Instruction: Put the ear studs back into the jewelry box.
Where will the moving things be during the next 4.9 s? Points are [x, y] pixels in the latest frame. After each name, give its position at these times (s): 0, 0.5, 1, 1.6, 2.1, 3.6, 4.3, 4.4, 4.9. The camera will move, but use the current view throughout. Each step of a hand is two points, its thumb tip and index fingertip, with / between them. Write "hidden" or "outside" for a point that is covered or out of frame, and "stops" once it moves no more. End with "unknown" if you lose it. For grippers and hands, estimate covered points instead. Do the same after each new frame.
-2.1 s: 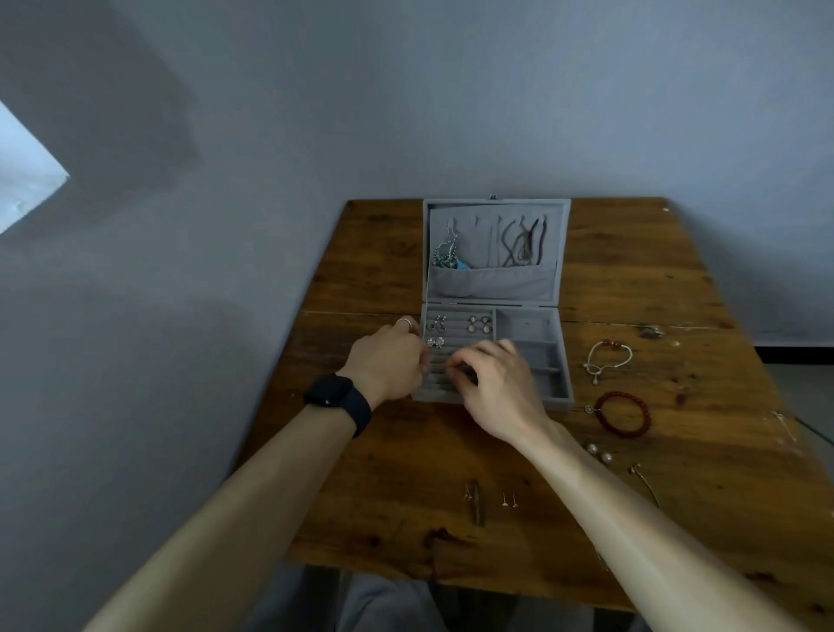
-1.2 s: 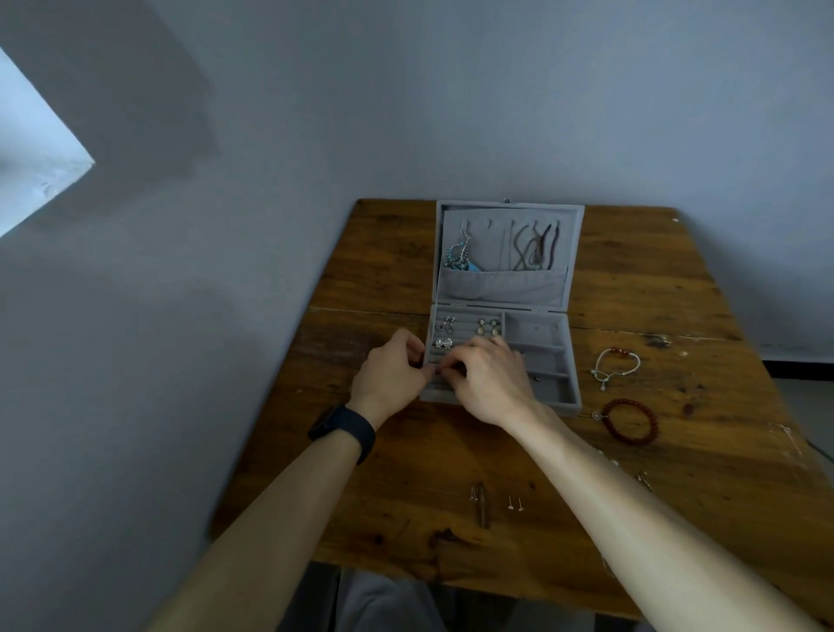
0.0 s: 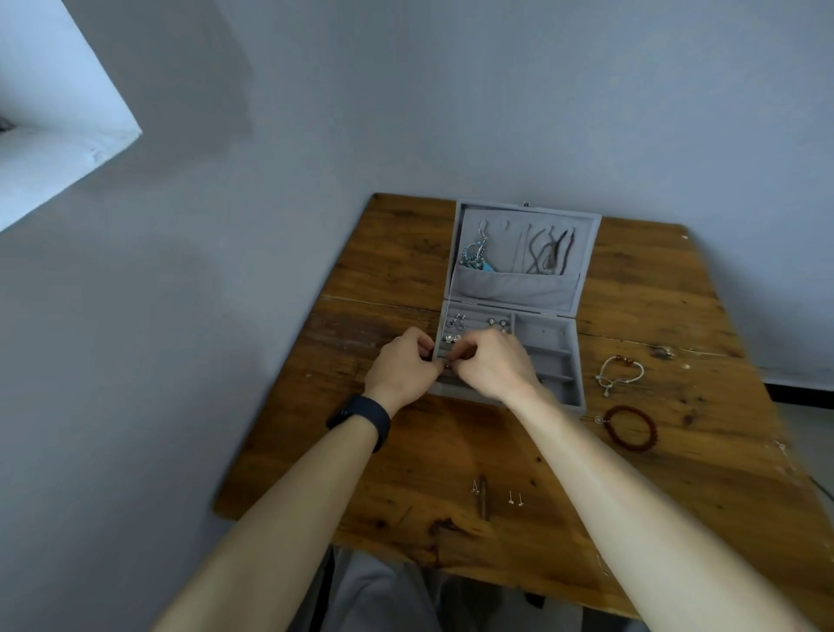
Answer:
tiny silver ear stud: [473, 487] [473, 487] [473, 487] [473, 487] [475, 493] [448, 374] [465, 367] stops
tiny silver ear stud: [478, 487] [478, 487] [478, 487] [478, 487] [481, 491] [490, 426] [481, 368] [475, 367] [472, 367]
left hand: [445, 358]/[433, 343] [442, 358]/[432, 342] [440, 367]/[433, 348] [473, 489]/[469, 467] [472, 488]/[468, 484] [445, 374]/[445, 368] [467, 362]/[465, 363] [467, 363]/[465, 363] [468, 366]/[457, 347]
right hand: [457, 360]/[447, 356] [447, 358]/[447, 354] [456, 366]/[457, 358] [494, 507]/[497, 487] [488, 495]/[485, 480] [497, 429]/[491, 422] [486, 365]/[481, 361] [481, 364]/[476, 362] [472, 361]/[471, 360]

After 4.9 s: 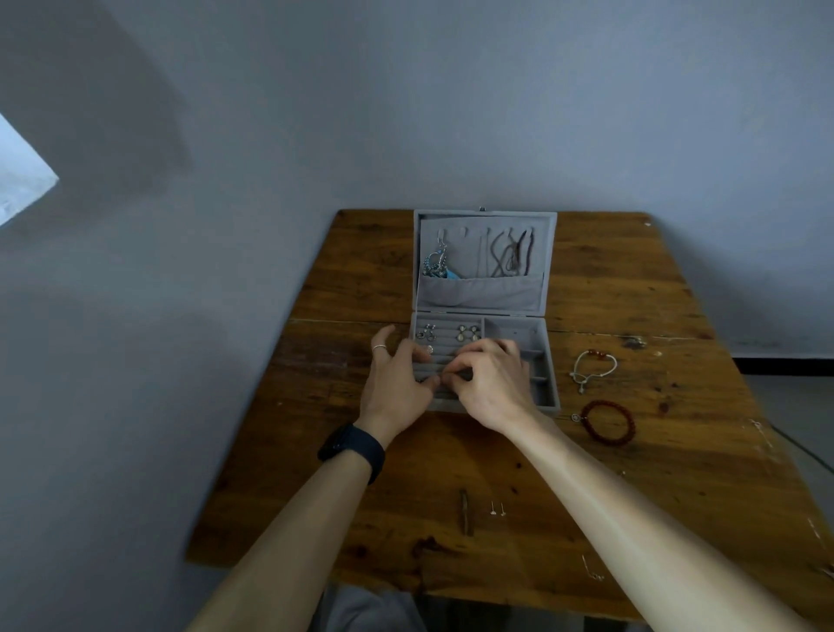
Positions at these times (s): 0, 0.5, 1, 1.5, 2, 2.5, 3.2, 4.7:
silver ear stud with bright head: [493, 511] [493, 511] [493, 511] [493, 511] [497, 517] [464, 487] [392, 438] [470, 383]
silver ear stud with bright head: [503, 511] [503, 511] [503, 511] [503, 511] [505, 517] [499, 492] [474, 382] [476, 385]
left hand: [440, 377]/[427, 359] [440, 379]/[423, 359] [426, 392]/[419, 374] [481, 525]/[475, 497] [489, 511]/[488, 500] [462, 486]/[461, 479] [385, 439]/[389, 435] [472, 374]/[463, 369]
right hand: [442, 371]/[442, 370] [441, 373]/[445, 366] [478, 399]/[483, 394] [515, 535]/[518, 514] [513, 525]/[509, 511] [511, 505]/[507, 494] [474, 379]/[470, 377] [521, 403]/[513, 398]

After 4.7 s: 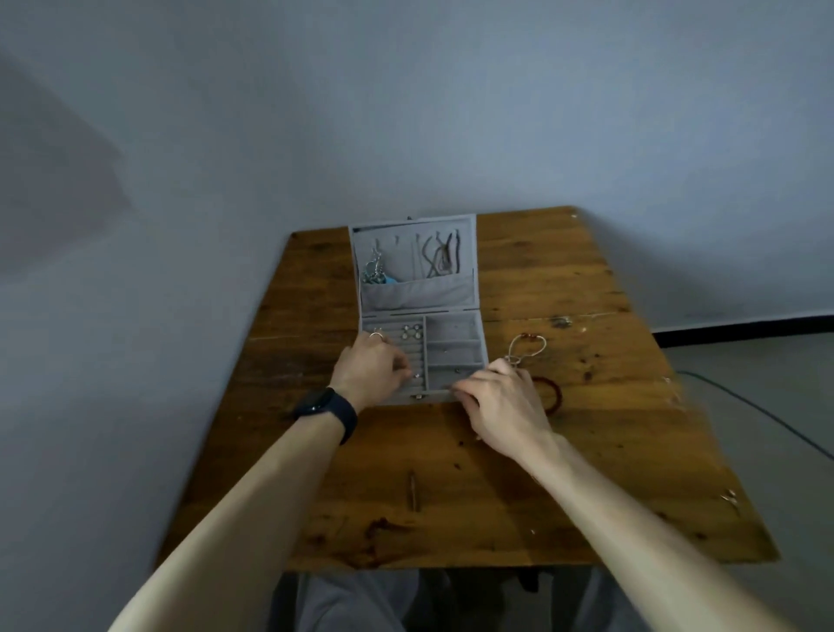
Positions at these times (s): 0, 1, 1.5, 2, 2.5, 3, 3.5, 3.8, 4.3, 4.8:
pearl ear stud: [513, 429] [513, 429] [513, 429] [513, 429] [514, 429] [488, 393] [404, 369] [376, 359] [380, 342] [409, 339]
pearl ear stud: [525, 435] [525, 435] [525, 435] [524, 434] [524, 433] [548, 403] [489, 384] [452, 366] [427, 343] [416, 338]
left hand: [413, 366]/[407, 363] [423, 366]/[409, 359] [424, 379]/[425, 369] [473, 437]/[469, 409] [508, 424]/[506, 396] [483, 390]/[482, 383] [400, 371]/[407, 367] [366, 363]/[376, 349] [380, 340]/[380, 331] [410, 338]/[414, 332]
right hand: [457, 387]/[453, 383] [458, 388]/[453, 383] [483, 368]/[473, 355] [524, 434]/[519, 415] [527, 433]/[524, 421] [547, 405]/[544, 400] [493, 389]/[486, 376] [456, 373]/[450, 362] [429, 344]/[428, 338] [422, 341]/[420, 337]

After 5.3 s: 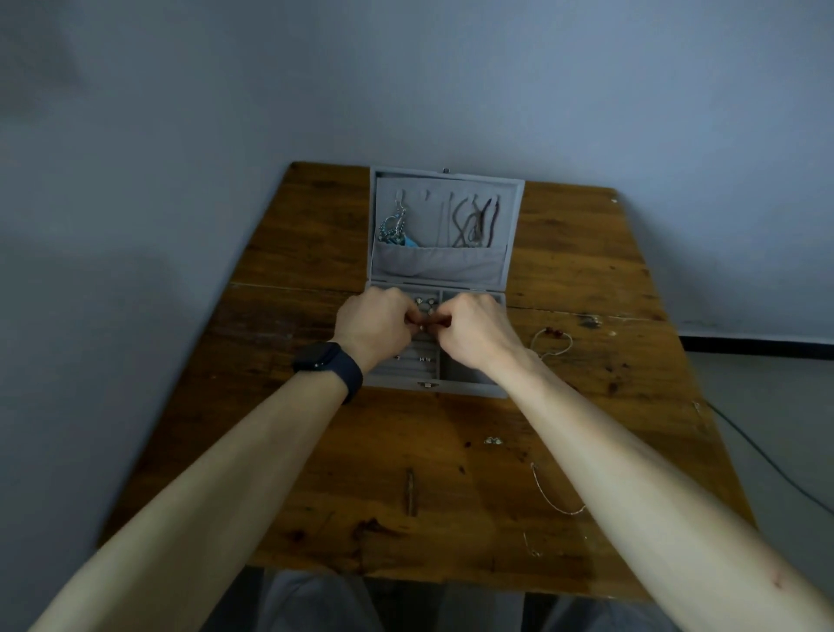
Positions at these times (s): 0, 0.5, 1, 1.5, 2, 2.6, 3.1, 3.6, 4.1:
thin chain bracelet: [536, 545] [536, 545] [536, 545] [536, 545] [536, 545] [552, 562] [559, 591] [531, 555] [499, 449]
left hand: [416, 319]/[422, 313] [406, 316]/[407, 317] [423, 323]/[427, 308] [485, 493]/[476, 437] [481, 502]/[458, 439] [482, 506]/[459, 442] [569, 608]/[563, 573] [518, 532]/[517, 537] [464, 439]/[464, 421]
right hand: [436, 325]/[431, 320] [442, 329]/[439, 314] [488, 325]/[487, 312] [580, 538]/[577, 513] [553, 598]/[560, 551] [573, 607]/[575, 594] [572, 603]/[570, 601] [548, 584]/[539, 584] [536, 453]/[525, 449]

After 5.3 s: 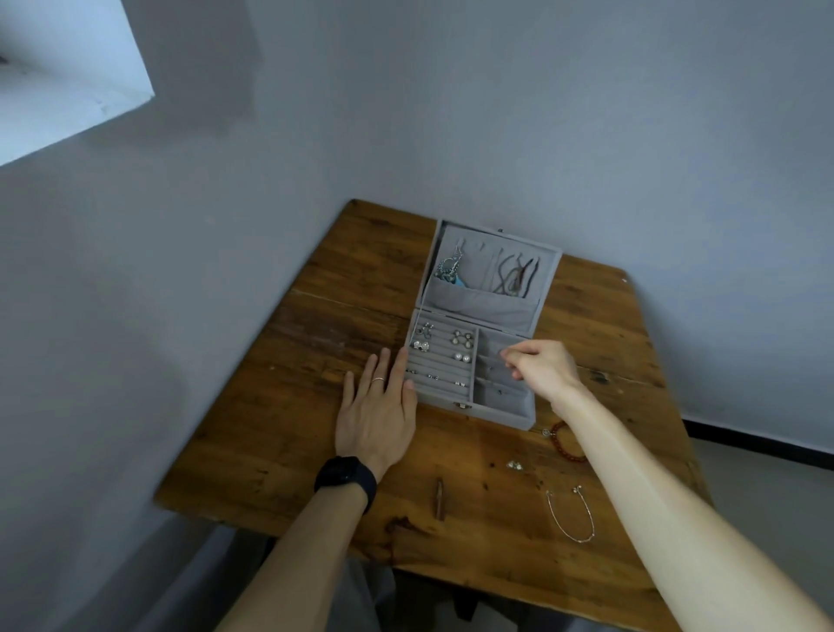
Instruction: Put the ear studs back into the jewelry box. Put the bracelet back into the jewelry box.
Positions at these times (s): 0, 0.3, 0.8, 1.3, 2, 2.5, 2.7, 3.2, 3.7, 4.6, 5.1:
red bead bracelet: [569, 442] [569, 442] [569, 442] [569, 442] [569, 442] [588, 448] [627, 461] [648, 457] [531, 350] [501, 351] [501, 351]
silver charm bracelet with red beads: [564, 391] [564, 391] [564, 391] [564, 391] [564, 391] [564, 391] [569, 389] [579, 394] [471, 361] [478, 358] [502, 360]
left hand: [407, 378]/[400, 345] [406, 378]/[400, 344] [407, 378]/[400, 344] [407, 379]/[400, 345] [555, 418]/[558, 368] [570, 422]/[574, 391] [579, 402]/[574, 385] [594, 385]/[583, 388] [474, 348]/[477, 352] [475, 338]/[479, 342] [499, 337]/[499, 340]
right hand: [503, 349]/[499, 352] [499, 331]/[496, 335] [505, 349]/[503, 352] [532, 385]/[527, 376] [607, 470]/[599, 446] [599, 459]/[594, 454] [661, 461]/[652, 456] [675, 458]/[668, 442] [553, 341]/[546, 334] [520, 346]/[519, 343] [511, 352]/[512, 346]

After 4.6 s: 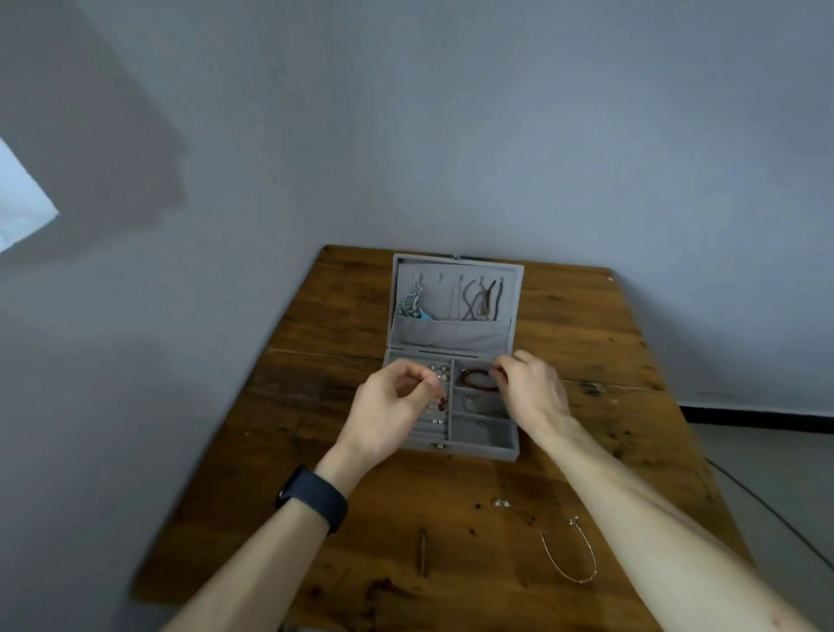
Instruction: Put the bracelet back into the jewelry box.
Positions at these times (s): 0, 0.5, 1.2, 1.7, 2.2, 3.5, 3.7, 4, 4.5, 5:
silver charm bracelet with red beads: [442, 397] [468, 395] [500, 378] [487, 377] [488, 381] [480, 380] stops
left hand: [432, 379]/[437, 381] [458, 373]/[459, 376] [503, 348]/[500, 350] [476, 352]/[474, 357] [486, 365]/[470, 374] [713, 521]/[687, 472] [713, 493]/[682, 458] [698, 466]/[680, 462] [688, 460]/[683, 452] [715, 467]/[702, 459]
right hand: [497, 371]/[497, 368] [488, 379]/[490, 372] [538, 393]/[542, 379] [535, 413]/[535, 385] [532, 413]/[538, 382] [771, 631]/[766, 607] outside/[777, 614] [769, 629]/[769, 609] [765, 623]/[767, 609] [755, 615]/[762, 609]

